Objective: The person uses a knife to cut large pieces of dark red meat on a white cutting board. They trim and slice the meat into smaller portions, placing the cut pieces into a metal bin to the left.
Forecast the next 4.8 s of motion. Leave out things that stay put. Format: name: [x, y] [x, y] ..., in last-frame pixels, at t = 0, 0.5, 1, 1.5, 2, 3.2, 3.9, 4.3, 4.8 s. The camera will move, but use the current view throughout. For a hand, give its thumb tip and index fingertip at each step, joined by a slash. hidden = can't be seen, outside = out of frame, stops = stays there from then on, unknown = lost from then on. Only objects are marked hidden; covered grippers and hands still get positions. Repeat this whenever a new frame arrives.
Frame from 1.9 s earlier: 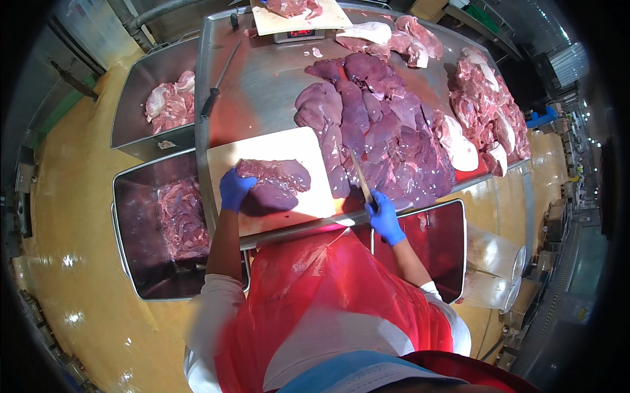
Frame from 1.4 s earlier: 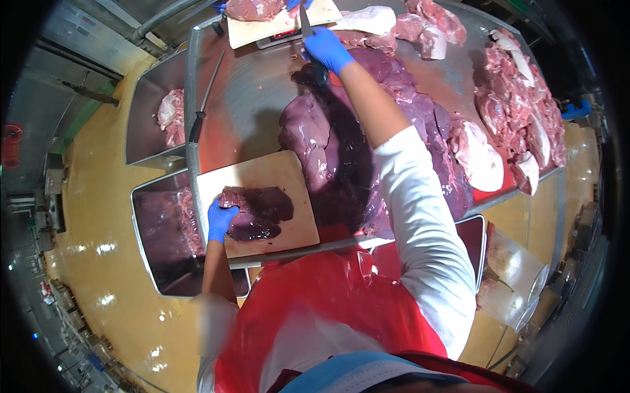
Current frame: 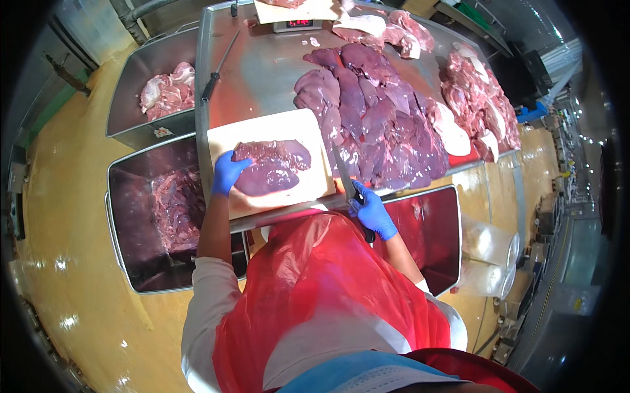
black-handled butcher knife: [348, 184] [363, 201] [370, 204] [370, 190] [370, 198] [376, 199] [320, 165] [286, 152] [243, 140]
ragged dark red liver piece: [271, 165] [268, 163] [258, 162] [262, 161] [270, 163] [284, 157] [263, 157] [261, 160] [259, 165]
left hand: [251, 162]/[246, 157] [249, 158]/[244, 151] [240, 160]/[229, 153] [241, 163]/[232, 158] [253, 164]/[245, 156] [263, 147]/[264, 143] [249, 153]/[236, 146] [249, 152]/[238, 150] [252, 154]/[242, 153]
right hand: [351, 202]/[353, 183] [365, 222]/[369, 202] [372, 223]/[374, 203] [373, 212]/[374, 193] [372, 215]/[374, 196] [376, 218]/[379, 198] [336, 180]/[322, 159] [314, 172]/[297, 152] [271, 159]/[255, 141]

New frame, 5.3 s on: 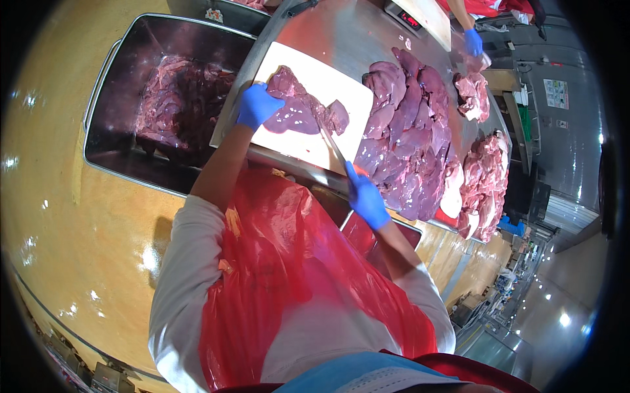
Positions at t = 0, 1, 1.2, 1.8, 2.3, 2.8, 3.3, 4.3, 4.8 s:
black-handled butcher knife: [340, 157] [283, 98] [279, 97] [356, 208] [361, 203] [391, 202] [390, 210] [385, 193] [330, 156]
ragged dark red liver piece: [297, 105] [297, 100] [298, 101] [307, 108] [272, 99] hidden hidden hidden hidden
lobed dark red liver piece: hidden hidden hidden hidden hidden [364, 151] [357, 153] [334, 102] [326, 111]
left hand: [282, 100]/[268, 93] [277, 106]/[266, 105] [277, 105]/[266, 102] [277, 103]/[278, 85] [268, 111]/[277, 105] [318, 118]/[327, 105] [366, 150]/[368, 141] [313, 122]/[313, 120] [276, 130]/[280, 115]
right hand: [351, 183]/[347, 158] [301, 133]/[296, 103] [290, 131]/[289, 103] [347, 233]/[362, 216] [351, 226]/[367, 212] [378, 216]/[394, 209] [378, 222]/[393, 216] [368, 210]/[387, 201] [342, 190]/[339, 160]

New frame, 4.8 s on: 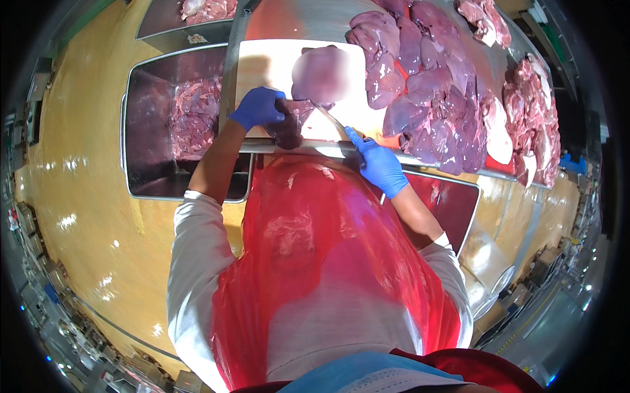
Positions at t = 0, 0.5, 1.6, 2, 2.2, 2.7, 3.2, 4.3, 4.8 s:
black-handled butcher knife: [339, 127] [333, 133] [285, 78] [355, 157] [321, 120] [278, 106] [381, 131] [408, 137] [405, 138]
lobed dark red liver piece: [316, 84] [315, 75] [315, 75] [315, 75] [315, 75] [315, 75] [315, 75] [335, 76] [319, 84]
small dark red liver lobe: [289, 122] [266, 122] [272, 96] [272, 103] [270, 101] [269, 99] [281, 100] hidden hidden
left hand: [280, 117]/[280, 103] [261, 130]/[256, 110] [270, 92]/[265, 85] [257, 94]/[252, 90] [253, 96]/[252, 93] [250, 93]/[246, 92] [307, 126]/[309, 117] [338, 81]/[334, 78] [287, 48]/[295, 33]
right hand: [361, 159]/[348, 128] [356, 155]/[337, 129] [301, 113]/[295, 84] [377, 183]/[364, 156] [349, 160]/[335, 126] [301, 129]/[284, 103] [379, 163]/[389, 139] [400, 162]/[416, 145] [396, 165]/[412, 146]

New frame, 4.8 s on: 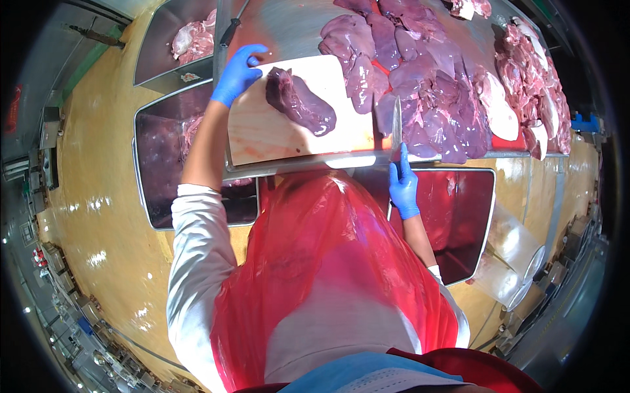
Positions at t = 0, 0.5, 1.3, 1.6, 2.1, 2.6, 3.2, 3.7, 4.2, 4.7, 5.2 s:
black-handled butcher knife: [397, 136] [348, 125] [372, 164] [312, 109] [338, 137] [295, 107] [328, 137] [348, 149] [367, 131] [396, 129] [416, 129]
lobed dark red liver piece: [300, 101] [304, 102] [303, 108] [301, 107] [305, 109] [304, 107] [309, 112] [298, 112] [301, 110] [260, 104] hidden
left hand: [263, 75]/[267, 58] [291, 99]/[277, 93] [281, 101]/[272, 100] [283, 101]/[276, 100] [283, 101]/[272, 103] [285, 107]/[280, 108] [277, 111]/[273, 112] [283, 138]/[281, 129] [278, 136]/[277, 113] [245, 113]/[246, 108] [271, 89]/[274, 79]
right hand: [394, 165]/[405, 143] [368, 158]/[359, 128] [392, 192]/[380, 166] [331, 139]/[321, 107] [359, 163]/[344, 136] [313, 131]/[300, 104] [353, 163]/[334, 138] [372, 181]/[361, 152] [371, 163]/[376, 137] [393, 157]/[404, 133] [408, 148]/[421, 133]

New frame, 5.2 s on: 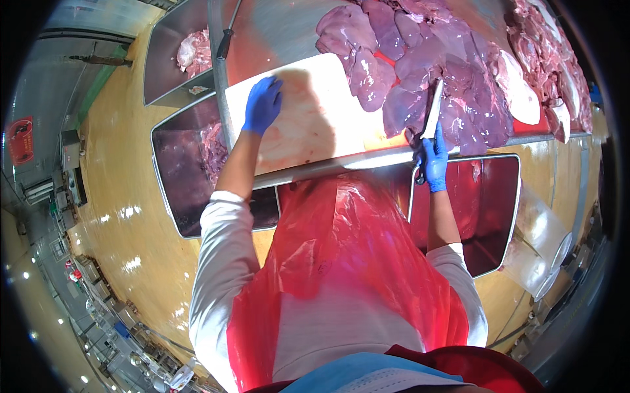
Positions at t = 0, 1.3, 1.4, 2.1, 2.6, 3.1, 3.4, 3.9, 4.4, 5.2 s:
black-handled butcher knife: [431, 120] [425, 119] [425, 118] [430, 116] [433, 120] [349, 116] [313, 115] [355, 151] [308, 120] [343, 143]
large multi-lobed liver: [353, 49] [374, 53] [370, 49] [363, 59] [315, 88] [322, 88] [324, 91] stops
small dark red liver lobe: hidden hidden hidden [326, 46] [275, 106] [285, 115] [293, 130] [273, 139] [279, 124] [285, 130]
left hand: [274, 95]/[276, 85] [364, 47]/[366, 39] [363, 43]/[364, 35] [319, 39]/[325, 27] [272, 125]/[265, 118] [286, 118]/[286, 109] [294, 125]/[289, 117] [277, 141]/[272, 128] [267, 125]/[262, 120] [269, 129]/[268, 129]
right hand: [424, 141]/[437, 123] [417, 140]/[428, 121] [418, 140]/[429, 121] [422, 138]/[433, 120] [424, 139]/[437, 121] [366, 140]/[360, 117] [336, 136]/[320, 111] [386, 171]/[362, 146] [343, 149]/[318, 119] [371, 169]/[351, 144]

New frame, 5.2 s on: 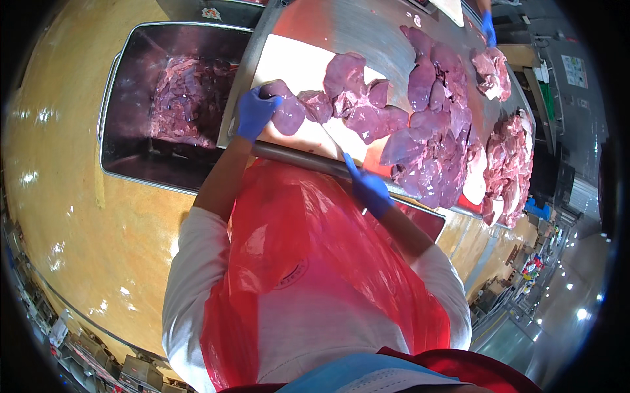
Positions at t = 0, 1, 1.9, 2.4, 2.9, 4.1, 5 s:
black-handled butcher knife: [339, 148] [361, 170] [402, 177] [394, 137] [368, 130] [395, 170] [306, 56]
large multi-lobed liver: [360, 98] [360, 98] [354, 93] [379, 113] [386, 93] [391, 98] [400, 90]
long smooth liver lobe: [376, 122] [376, 122] [374, 117] [391, 126] [396, 99] [407, 115] [306, 88]
left hand: [279, 98]/[273, 96] [269, 86]/[262, 73] [380, 118]/[386, 105] [396, 118]/[401, 117] [415, 84]/[420, 79] [402, 90]/[403, 88] [292, 74]/[282, 67]
right hand: [351, 182]/[346, 154] [371, 196]/[370, 171] [392, 194]/[396, 189] [398, 148]/[395, 147] [371, 133]/[364, 137] [388, 182]/[381, 186] [317, 83]/[312, 56]

